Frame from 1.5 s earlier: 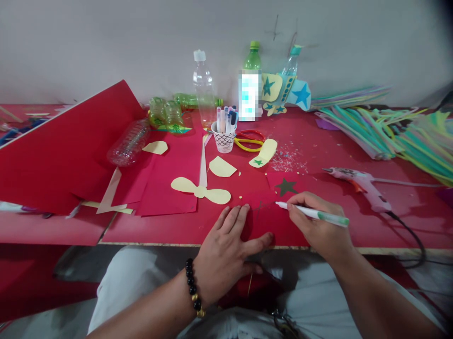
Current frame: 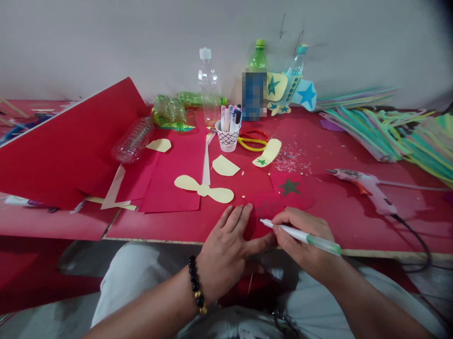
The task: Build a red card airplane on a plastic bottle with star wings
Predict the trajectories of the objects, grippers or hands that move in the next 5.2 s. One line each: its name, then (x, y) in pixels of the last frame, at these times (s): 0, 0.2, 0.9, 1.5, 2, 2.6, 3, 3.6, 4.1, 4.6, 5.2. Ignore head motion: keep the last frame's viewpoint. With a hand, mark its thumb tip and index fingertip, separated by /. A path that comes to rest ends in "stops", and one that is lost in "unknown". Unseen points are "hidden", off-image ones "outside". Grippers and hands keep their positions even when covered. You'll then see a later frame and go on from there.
white and green marker pen: (299, 235) (302, 236) (302, 226) (327, 229) (314, 220) (328, 228) (325, 227) (303, 212) (304, 216) (308, 214) (302, 216)
right hand: (277, 225)/(276, 230) (276, 226)/(276, 232) (280, 218)/(278, 221) (302, 222)/(301, 229) (291, 212)/(288, 214) (301, 220)/(301, 227) (299, 221)/(300, 229) (282, 207)/(282, 206) (283, 210)/(281, 212) stops

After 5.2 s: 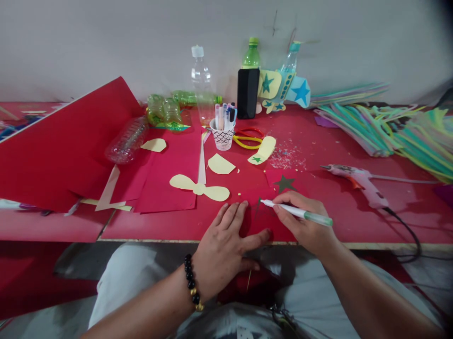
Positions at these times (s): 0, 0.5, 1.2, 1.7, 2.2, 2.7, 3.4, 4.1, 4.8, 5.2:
white and green marker pen: (296, 212) (296, 221) (297, 215) (298, 218) (299, 216) (298, 217) (308, 214) (307, 208) (311, 214) (316, 216)
right hand: (278, 206)/(276, 207) (276, 217)/(274, 219) (277, 208)/(275, 209) (277, 213)/(276, 216) (279, 212)/(278, 213) (277, 209)/(276, 211) (284, 209)/(282, 214) (287, 206)/(283, 204) (286, 208)/(284, 212) (288, 208)/(285, 214)

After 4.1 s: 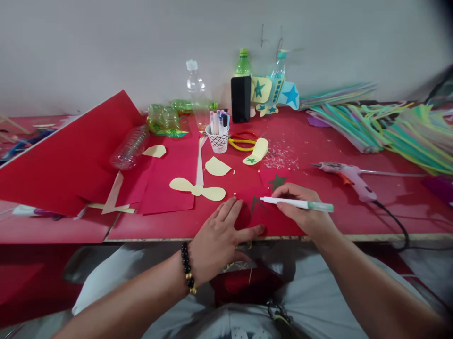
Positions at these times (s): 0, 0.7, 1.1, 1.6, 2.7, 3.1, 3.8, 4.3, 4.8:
white and green marker pen: (297, 203) (300, 209) (304, 210) (290, 208) (309, 212) (309, 211) (310, 212) (309, 212) (301, 212)
right hand: (279, 202)/(274, 201) (278, 204)/(276, 209) (279, 205)/(277, 210) (273, 204)/(270, 205) (284, 207)/(284, 214) (284, 205)/(283, 213) (286, 206)/(284, 213) (285, 207)/(285, 213) (280, 206)/(277, 210)

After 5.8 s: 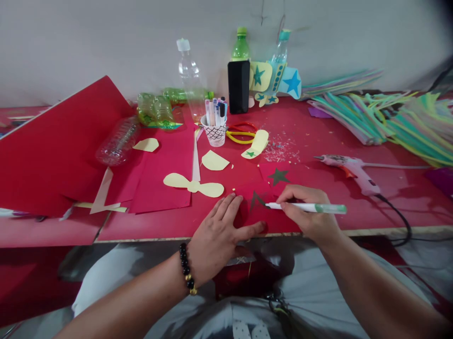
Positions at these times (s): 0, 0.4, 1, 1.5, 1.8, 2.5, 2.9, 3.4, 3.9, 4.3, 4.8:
white and green marker pen: (306, 207) (301, 206) (305, 208) (308, 207) (309, 207) (300, 206) (292, 205) (295, 209) (294, 214) stops
right hand: (278, 201)/(278, 206) (274, 199)/(271, 203) (277, 202)/(277, 208) (282, 201)/(281, 208) (281, 202)/(280, 209) (275, 202)/(272, 205) (274, 203)/(270, 204) (273, 204)/(269, 206) (272, 210)/(268, 213) (272, 212)/(269, 214) (273, 207)/(271, 210)

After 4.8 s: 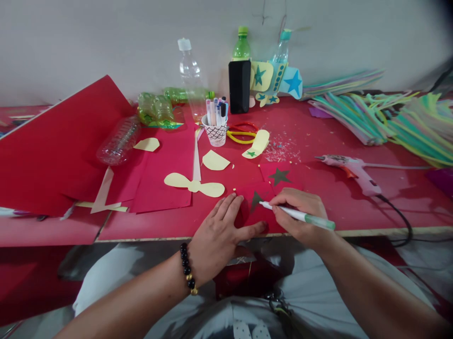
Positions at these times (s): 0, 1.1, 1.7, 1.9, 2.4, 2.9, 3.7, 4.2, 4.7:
white and green marker pen: (297, 215) (292, 223) (301, 212) (306, 213) (299, 210) (302, 210) (305, 210) (295, 212) (283, 212)
right hand: (274, 207)/(272, 210) (270, 217)/(265, 220) (277, 205)/(274, 209) (279, 206)/(278, 213) (278, 205)/(275, 209) (279, 205)/(276, 209) (278, 204)/(276, 209) (273, 206)/(269, 208) (264, 208)/(258, 208)

